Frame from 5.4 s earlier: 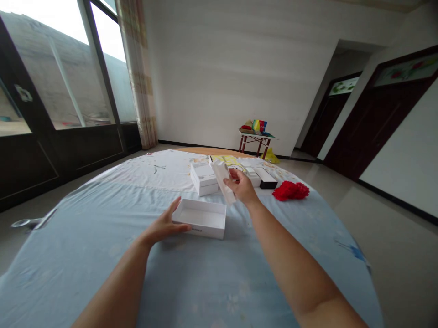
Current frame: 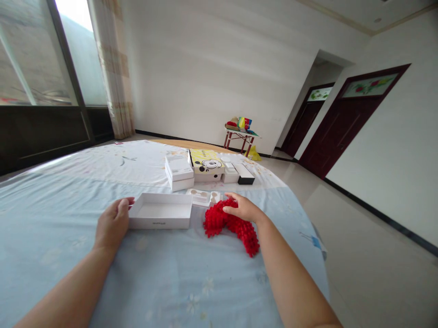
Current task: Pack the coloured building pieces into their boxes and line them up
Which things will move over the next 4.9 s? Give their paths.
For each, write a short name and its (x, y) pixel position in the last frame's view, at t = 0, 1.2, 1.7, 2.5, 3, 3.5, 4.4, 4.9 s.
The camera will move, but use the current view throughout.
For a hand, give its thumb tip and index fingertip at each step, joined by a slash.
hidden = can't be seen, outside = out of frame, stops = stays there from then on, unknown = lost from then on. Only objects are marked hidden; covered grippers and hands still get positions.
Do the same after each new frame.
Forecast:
white open phone box: (160, 211) (160, 211) (160, 211) (160, 211) (159, 214) (151, 221) (149, 220) (154, 212)
stack of red building pieces: hidden (215, 219) (214, 220) (210, 223) (214, 214) (150, 206) (142, 215) (145, 216)
right hand: (225, 209)/(224, 194) (217, 230)/(213, 206) (216, 230)/(213, 210) (210, 235)/(205, 216) (208, 225)/(207, 201) (142, 222)/(149, 201) (149, 218)/(144, 209) (180, 202)/(178, 195)

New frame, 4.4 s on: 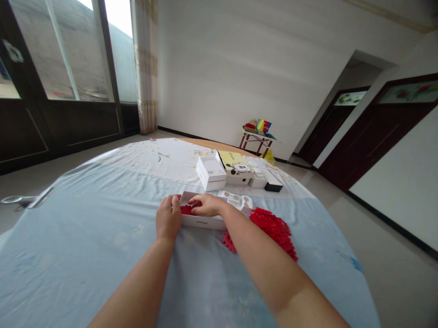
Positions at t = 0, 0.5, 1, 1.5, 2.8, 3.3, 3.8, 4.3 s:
stack of red building pieces: hidden hidden (235, 238) (247, 228) (262, 216) (242, 222) (241, 199) (187, 203)
right hand: (193, 213)/(187, 204) (225, 203)/(221, 195) (235, 254)/(228, 228) (249, 244)/(247, 216) (258, 225)/(261, 204) (241, 234)/(237, 213) (235, 213)/(236, 191) (186, 217)/(185, 198)

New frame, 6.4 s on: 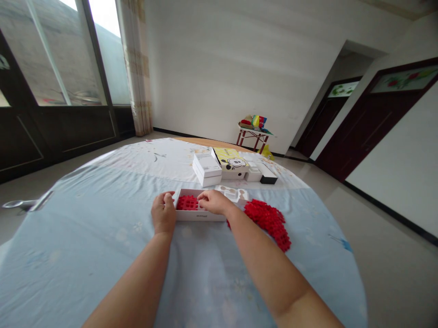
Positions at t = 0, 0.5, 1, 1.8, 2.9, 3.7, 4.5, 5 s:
stack of red building pieces: hidden hidden hidden (254, 211) (238, 219) (243, 220) (253, 219) (249, 214)
right hand: (200, 203)/(196, 200) (192, 196)/(189, 192) (188, 202)/(187, 195) (249, 219)/(244, 202) (240, 232)/(232, 215) (250, 232)/(238, 216) (257, 231)/(246, 211) (253, 227)/(243, 208)

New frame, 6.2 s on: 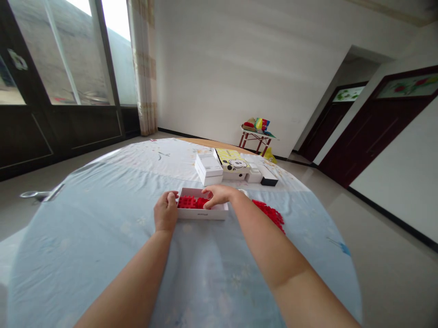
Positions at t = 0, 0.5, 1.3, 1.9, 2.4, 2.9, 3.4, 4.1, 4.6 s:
stack of red building pieces: hidden hidden hidden hidden (256, 205) (254, 204) (248, 207) (243, 222) (249, 214)
right hand: (205, 210)/(201, 195) (207, 204)/(201, 198) (206, 209)/(196, 201) (247, 195)/(243, 188) (252, 206)/(252, 200) (256, 206)/(250, 199) (254, 205)/(245, 198) (250, 225)/(240, 215) (247, 220)/(249, 203)

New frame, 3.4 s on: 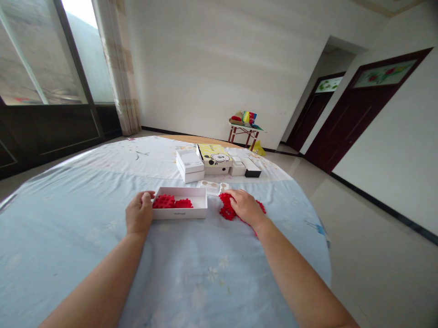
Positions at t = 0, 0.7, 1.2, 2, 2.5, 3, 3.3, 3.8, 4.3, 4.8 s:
stack of red building pieces: (227, 200) (222, 216) (229, 207) (227, 213) (220, 231) (213, 211) (219, 231) (194, 197) (181, 204) (184, 203)
right hand: (232, 199)/(224, 192) (229, 218)/(219, 210) (226, 214)/(228, 197) (228, 224)/(222, 201) (226, 243)/(212, 226) (217, 224)/(203, 202) (226, 242)/(210, 225) (198, 210)/(189, 187) (183, 205)/(179, 191) (187, 204)/(180, 198)

